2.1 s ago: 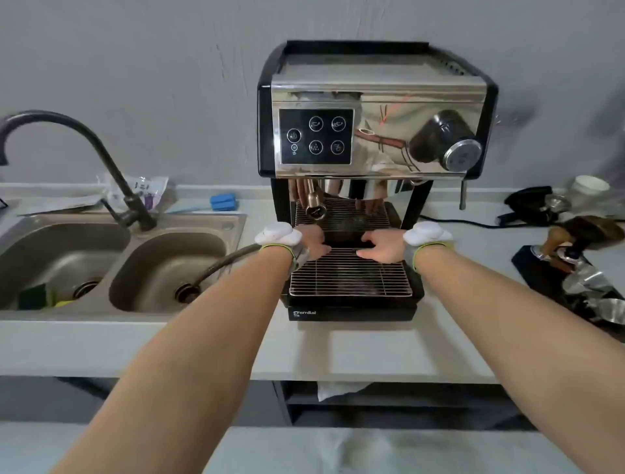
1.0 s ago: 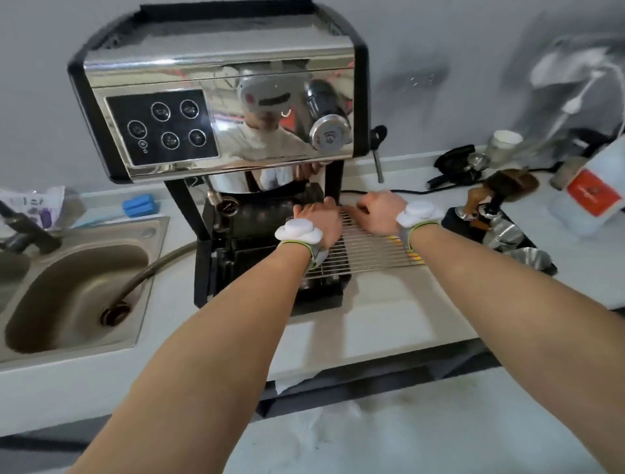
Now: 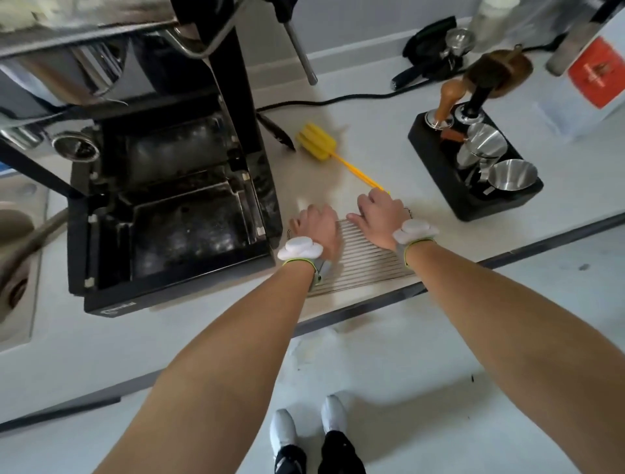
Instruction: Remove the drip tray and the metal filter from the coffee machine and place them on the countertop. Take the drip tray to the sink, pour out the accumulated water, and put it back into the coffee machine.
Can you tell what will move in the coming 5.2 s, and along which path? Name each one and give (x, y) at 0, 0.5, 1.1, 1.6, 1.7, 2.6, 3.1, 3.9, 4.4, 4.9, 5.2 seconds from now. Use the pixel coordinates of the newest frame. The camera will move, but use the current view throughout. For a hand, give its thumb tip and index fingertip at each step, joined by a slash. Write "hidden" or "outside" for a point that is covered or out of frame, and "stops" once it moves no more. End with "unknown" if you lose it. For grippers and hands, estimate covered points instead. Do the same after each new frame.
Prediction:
black drip tray: (181, 239) (181, 239) (181, 245) (183, 246) (182, 252) outside outside outside outside outside outside
left hand: (329, 235)/(324, 224) (360, 195)/(345, 204) (126, 269)/(112, 252) (131, 305)/(141, 286) (124, 313)/(137, 289) outside outside outside outside outside outside
right hand: (351, 214)/(367, 211) (369, 191)/(370, 164) (202, 269)/(215, 228) (232, 286)/(242, 261) (232, 297)/(244, 269) outside outside outside outside outside outside

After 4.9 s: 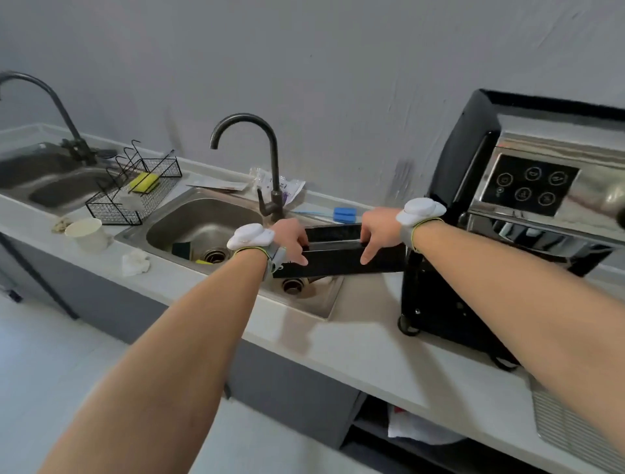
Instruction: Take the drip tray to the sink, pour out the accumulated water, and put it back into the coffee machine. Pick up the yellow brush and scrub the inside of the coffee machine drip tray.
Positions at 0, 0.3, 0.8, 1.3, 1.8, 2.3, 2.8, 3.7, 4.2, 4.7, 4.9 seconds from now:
black drip tray: (338, 251) (403, 284) (494, 332) (476, 326) (479, 324) (479, 326) (484, 326) stops
yellow sponge brush: (615, 348) (615, 348) (615, 348) (615, 348) (615, 348) (615, 348) (615, 348) (615, 348) (592, 344) outside (617, 347)
left hand: (306, 260)/(303, 247) (367, 288)/(363, 270) (457, 343)/(450, 317) (438, 338)/(445, 327) (438, 337)/(445, 325) (444, 342)/(446, 326) (563, 336)/(531, 328) outside (587, 425)/(568, 390) (583, 424)/(572, 392) (587, 427)/(584, 406)
right hand: (359, 262)/(366, 247) (434, 308)/(438, 285) (530, 372)/(533, 348) (502, 367)/(503, 344) (504, 366)/(503, 342) (507, 373)/(506, 349) (612, 356)/(615, 355) outside (592, 374)/(606, 375) outside outside

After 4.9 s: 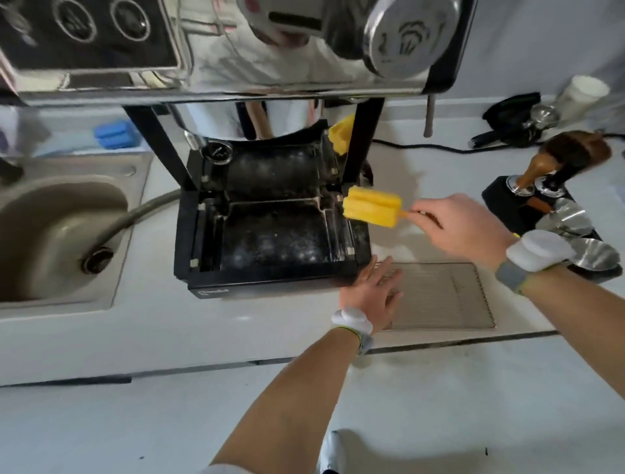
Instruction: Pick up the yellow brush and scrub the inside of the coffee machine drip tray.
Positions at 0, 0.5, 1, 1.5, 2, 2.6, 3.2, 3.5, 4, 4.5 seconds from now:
yellow sponge brush: (400, 212) (265, 206) (248, 216) (255, 234) (263, 202) (309, 228) (312, 188) (331, 204) (331, 216) (332, 215)
right hand: (412, 213)/(421, 226) (274, 200)/(279, 213) (255, 210)/(246, 218) (267, 227)/(259, 236) (269, 196)/(266, 205) (318, 221)/(315, 233) (323, 185)/(321, 197) (338, 194)/(341, 206) (339, 207)/(347, 213) (337, 204)/(350, 211)

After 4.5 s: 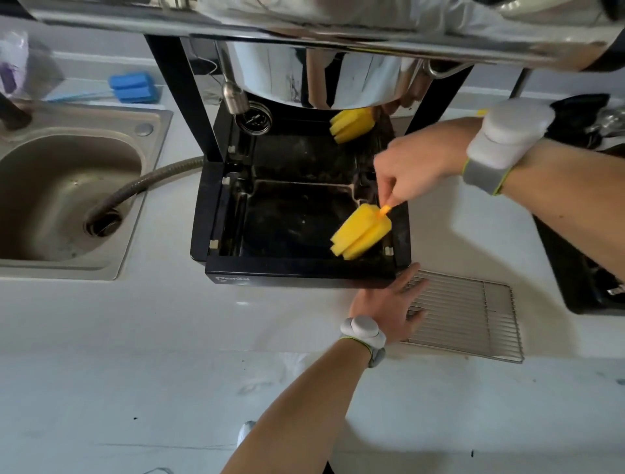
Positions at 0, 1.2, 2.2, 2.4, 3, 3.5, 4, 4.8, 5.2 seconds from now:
yellow sponge brush: (382, 211) (378, 235) (315, 170) (325, 210) (370, 220) (383, 206) (366, 206) (301, 194) (354, 188)
right hand: (387, 200)/(400, 209) (396, 210)/(400, 217) (331, 164)/(342, 180) (338, 208)/(333, 221) (380, 213)/(384, 230) (399, 192)/(413, 201) (378, 202)/(369, 210) (317, 191)/(302, 196) (368, 178)/(355, 185)

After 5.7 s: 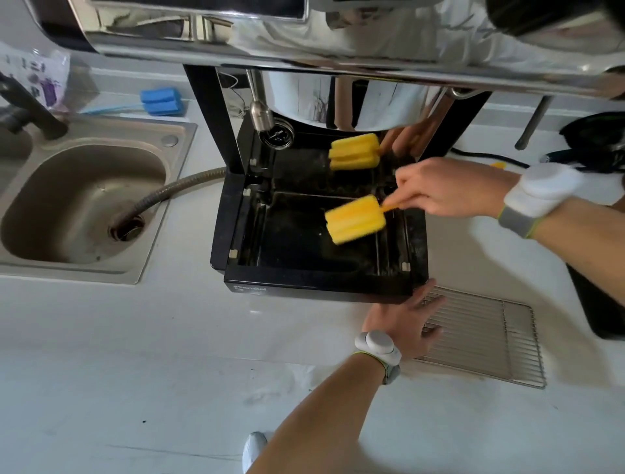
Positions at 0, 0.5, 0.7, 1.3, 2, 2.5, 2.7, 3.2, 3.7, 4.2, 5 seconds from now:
yellow sponge brush: (381, 209) (389, 212) (385, 210) (403, 248) (371, 210) (366, 199) (360, 224) (346, 212) (351, 225) (411, 217) (477, 229)
right hand: (399, 204)/(380, 208) (410, 203)/(397, 212) (412, 207)/(406, 213) (430, 225)/(435, 238) (394, 194)/(391, 212) (384, 198)/(375, 203) (375, 227)/(362, 229) (358, 211)/(345, 215) (365, 220)/(346, 221) (437, 193)/(440, 191) (495, 248)/(485, 240)

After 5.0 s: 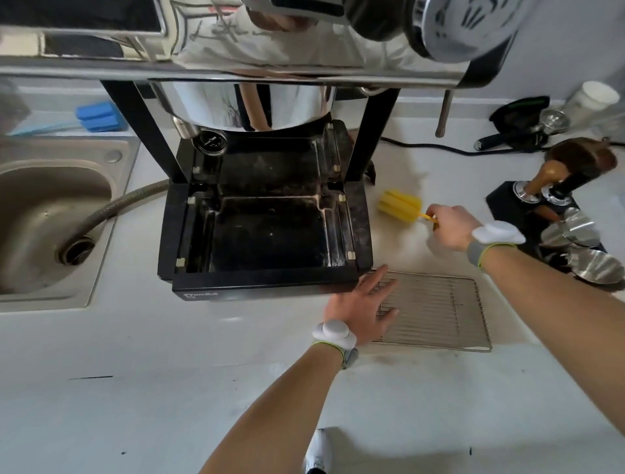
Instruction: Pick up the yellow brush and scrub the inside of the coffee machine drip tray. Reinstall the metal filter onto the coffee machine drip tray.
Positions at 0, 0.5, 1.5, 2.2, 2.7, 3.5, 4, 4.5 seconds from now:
metal wire grate: (424, 310) (424, 310) (416, 352) (430, 234) (246, 205) (265, 227) (266, 234) (268, 225)
yellow sponge brush: (421, 214) (421, 223) (425, 227) stops
left hand: (398, 306)/(398, 276) (396, 305)/(392, 262) (383, 367)/(394, 327) (374, 236)/(380, 232) (194, 229)/(213, 180) (263, 253)/(240, 203) (262, 292)/(240, 225) (261, 282)/(244, 217)
right hand: (437, 230)/(429, 223) (444, 244)/(454, 232) (456, 384)/(443, 339) (529, 244)/(484, 236) (300, 218)/(267, 184) (277, 256)/(290, 205) (270, 301)/(295, 224) (271, 288)/(292, 213)

